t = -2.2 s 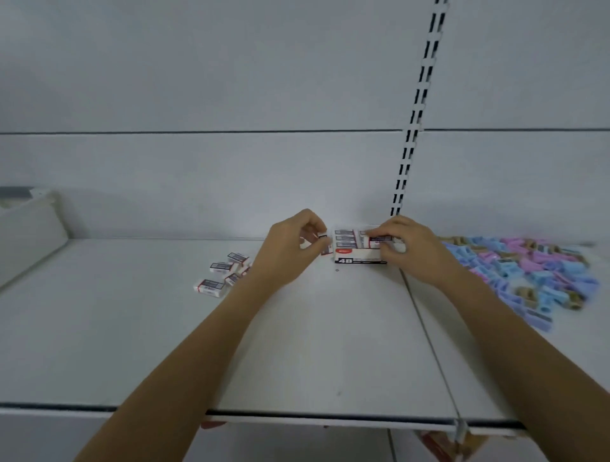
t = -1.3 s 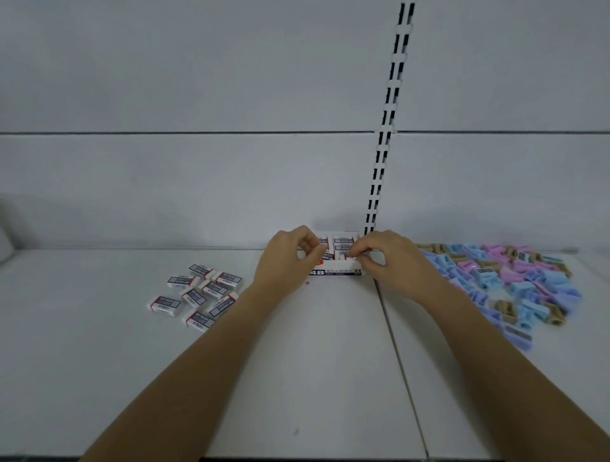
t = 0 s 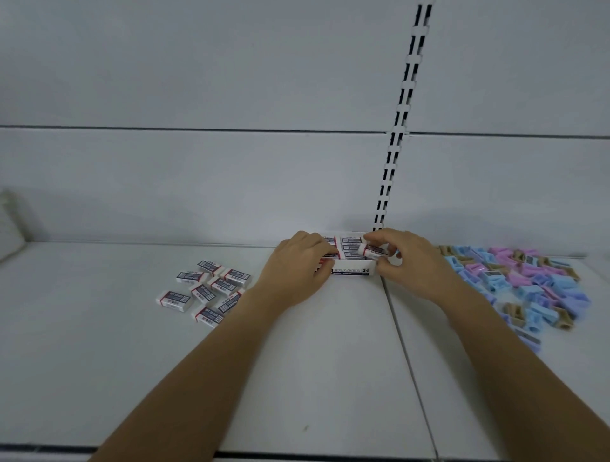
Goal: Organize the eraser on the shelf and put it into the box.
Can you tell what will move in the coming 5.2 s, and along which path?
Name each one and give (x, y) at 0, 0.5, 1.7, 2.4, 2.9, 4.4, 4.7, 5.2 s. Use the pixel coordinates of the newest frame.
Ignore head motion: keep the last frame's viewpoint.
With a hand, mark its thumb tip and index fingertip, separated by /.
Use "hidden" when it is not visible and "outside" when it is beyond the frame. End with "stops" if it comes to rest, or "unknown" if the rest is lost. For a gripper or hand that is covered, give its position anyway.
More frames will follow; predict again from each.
white sleeved eraser: (375, 252) (360, 253) (354, 254) hidden hidden hidden hidden hidden
white sleeved eraser: (210, 267) (210, 267) (210, 267) (210, 267) hidden (325, 233) (328, 242) (333, 244)
white sleeved eraser: (236, 276) (236, 276) (236, 276) (236, 276) (236, 276) (359, 233) (353, 240) (351, 243)
left hand: (331, 257)/(332, 257) (331, 254)/(331, 257) (332, 250)/(334, 253) (334, 267)/(330, 253) (241, 241)/(253, 236) (327, 230)/(330, 223) (321, 233)/(321, 235) (338, 244)/(332, 243)
right hand: (374, 257)/(361, 235) (364, 256)/(355, 251) (365, 255)/(354, 256) (354, 263)/(350, 254) (300, 284)/(288, 277) (363, 232)/(363, 228) (364, 237)/(357, 236) (360, 242)/(354, 237)

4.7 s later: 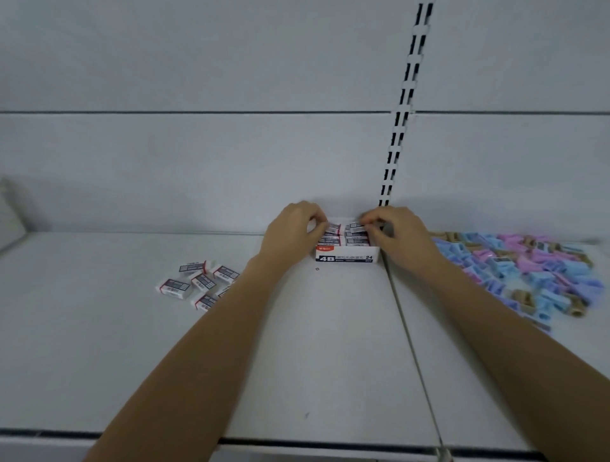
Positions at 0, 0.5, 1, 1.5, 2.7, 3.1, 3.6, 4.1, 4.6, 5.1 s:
white sleeved eraser: (193, 268) (193, 268) (193, 268) hidden (203, 270) (243, 237) (330, 218) (335, 232) (334, 236) hidden
white sleeved eraser: (226, 274) (226, 274) (226, 274) hidden (243, 276) (284, 232) (369, 225) (359, 234) (352, 236) hidden
left hand: (323, 220)/(324, 221) (341, 230)/(335, 230) (341, 234)/(335, 227) (301, 232)/(302, 227) (201, 264)/(217, 249) (244, 231)/(256, 217) (333, 221)/(342, 212) (328, 229)/(335, 230) (342, 243)/(337, 236) (347, 256)/(343, 223)
right hand: (368, 223)/(360, 222) (364, 229)/(357, 224) (355, 227)/(348, 227) (326, 217)/(329, 222) (240, 282)/(229, 256) (280, 231)/(275, 221) (374, 227)/(366, 218) (374, 230)/(360, 228) (362, 237)/(354, 226) (343, 246)/(343, 229)

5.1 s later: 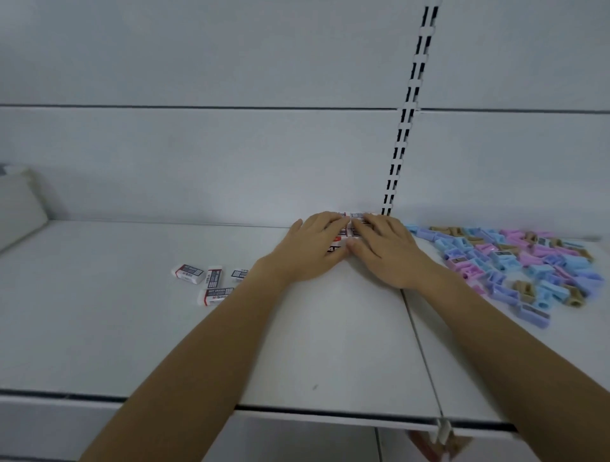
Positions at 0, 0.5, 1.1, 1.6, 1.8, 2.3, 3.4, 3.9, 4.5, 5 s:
white sleeved eraser: (189, 273) (189, 273) (190, 271) (249, 212) (302, 210) (337, 221) (335, 230) (335, 230) hidden hidden
white sleeved eraser: (239, 274) (239, 274) (245, 274) (302, 230) (344, 223) (370, 221) (361, 230) (361, 231) hidden hidden
left hand: (352, 245)/(348, 216) (270, 228)/(277, 213) (191, 275)/(196, 266) (256, 220)/(252, 210) (310, 215)/(305, 210) (338, 221)/(339, 216) (334, 228)/(338, 227) (331, 244)/(337, 228) (205, 261)/(226, 254) (207, 281)/(213, 264)
right hand: (349, 237)/(348, 222) (313, 249)/(307, 226) (242, 275)/(223, 255) (299, 239)/(280, 213) (342, 230)/(333, 209) (375, 225)/(366, 215) (378, 230)/(363, 227) (370, 234)/(360, 228) (256, 261)/(239, 252) (233, 297)/(223, 292)

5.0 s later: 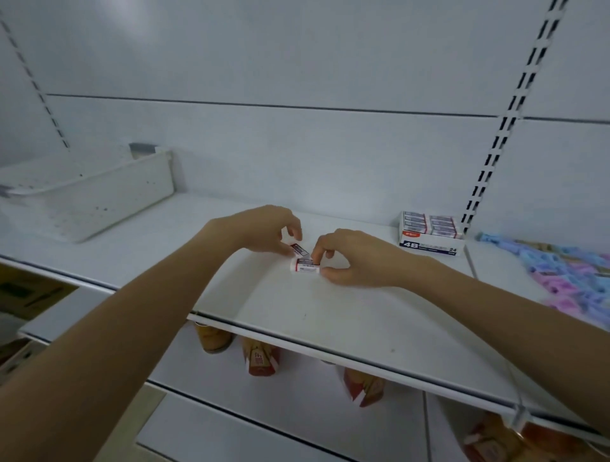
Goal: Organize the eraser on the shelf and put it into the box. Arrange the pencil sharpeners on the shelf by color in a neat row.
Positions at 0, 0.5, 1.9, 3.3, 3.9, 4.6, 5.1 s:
white sleeved eraser: (299, 251) (303, 221) (416, 228) hidden hidden hidden hidden
white sleeved eraser: (307, 267) (335, 247) (440, 233) hidden hidden hidden hidden
light blue pencil sharpener: hidden hidden hidden (506, 247) (492, 244) (514, 224) outside
lavender pencil sharpener: hidden hidden hidden hidden (513, 247) (561, 240) outside
left hand: (297, 252)/(301, 240) (308, 231)/(312, 214) (414, 230)/(417, 232) (482, 233)/(497, 237) (485, 240)/(492, 238) (521, 236)/(523, 216) outside
right hand: (320, 268)/(311, 263) (340, 259)/(326, 248) (453, 233)/(443, 230) (530, 244)/(522, 241) (520, 254)/(510, 241) (559, 251)/(545, 221) outside

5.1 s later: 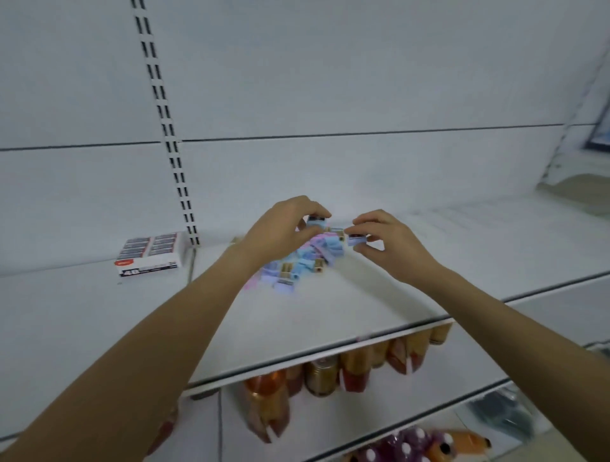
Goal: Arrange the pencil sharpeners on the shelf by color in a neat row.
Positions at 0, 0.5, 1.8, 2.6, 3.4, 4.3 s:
light blue pencil sharpener: (316, 222) (376, 212) (379, 224) hidden (378, 223) (378, 223)
lavender pencil sharpener: (357, 239) (448, 223) (393, 222) hidden (397, 220) (397, 220)
brown pencil sharpener: hidden hidden hidden hidden (233, 238) (220, 235)
left hand: (322, 225)/(329, 213) (383, 214)/(378, 207) (377, 216)/(373, 217) (333, 208)/(333, 208) (220, 233)/(237, 233) (221, 234)/(223, 221)
right hand: (356, 244)/(346, 233) (438, 228)/(440, 222) (395, 214)/(391, 218) (376, 210)/(363, 205) (256, 246)/(242, 242) (233, 243)/(232, 225)

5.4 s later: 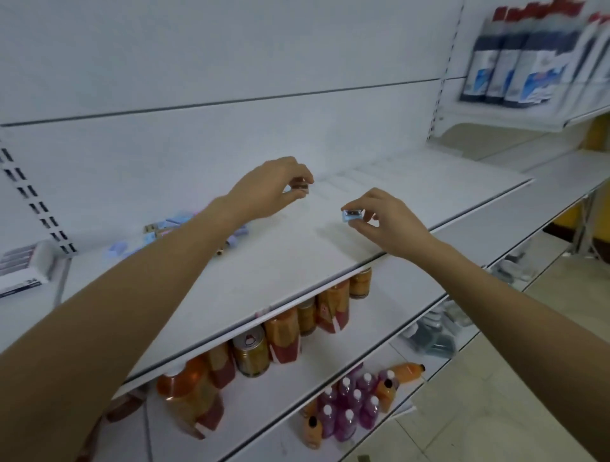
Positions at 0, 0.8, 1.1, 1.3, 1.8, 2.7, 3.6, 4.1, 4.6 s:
brown pencil sharpener: (299, 185) (345, 153) (340, 153) (332, 159) (324, 177) (323, 181) (323, 181) (323, 181) hidden
light blue pencil sharpener: (353, 215) (393, 170) (372, 161) (354, 164) (343, 173) (341, 176) (341, 176) (341, 176) hidden
pink pencil sharpener: (134, 281) (134, 281) (134, 281) (134, 281) (134, 281) (134, 281) (134, 281) (134, 281) (86, 266)
left hand: (304, 190)/(310, 181) (350, 153)/(346, 151) (347, 152)/(344, 152) (338, 159)/(335, 157) (327, 176)/(321, 175) (323, 161)/(318, 161) (176, 223)/(174, 221) (122, 286)/(117, 272) (97, 267)/(90, 260)
right hand: (350, 218)/(340, 208) (392, 171)/(382, 169) (373, 160)/(363, 158) (355, 166)/(346, 165) (341, 172)/(339, 170) (341, 164)/(334, 166) (240, 217)/(230, 222) (165, 236)/(152, 241) (127, 240)/(99, 248)

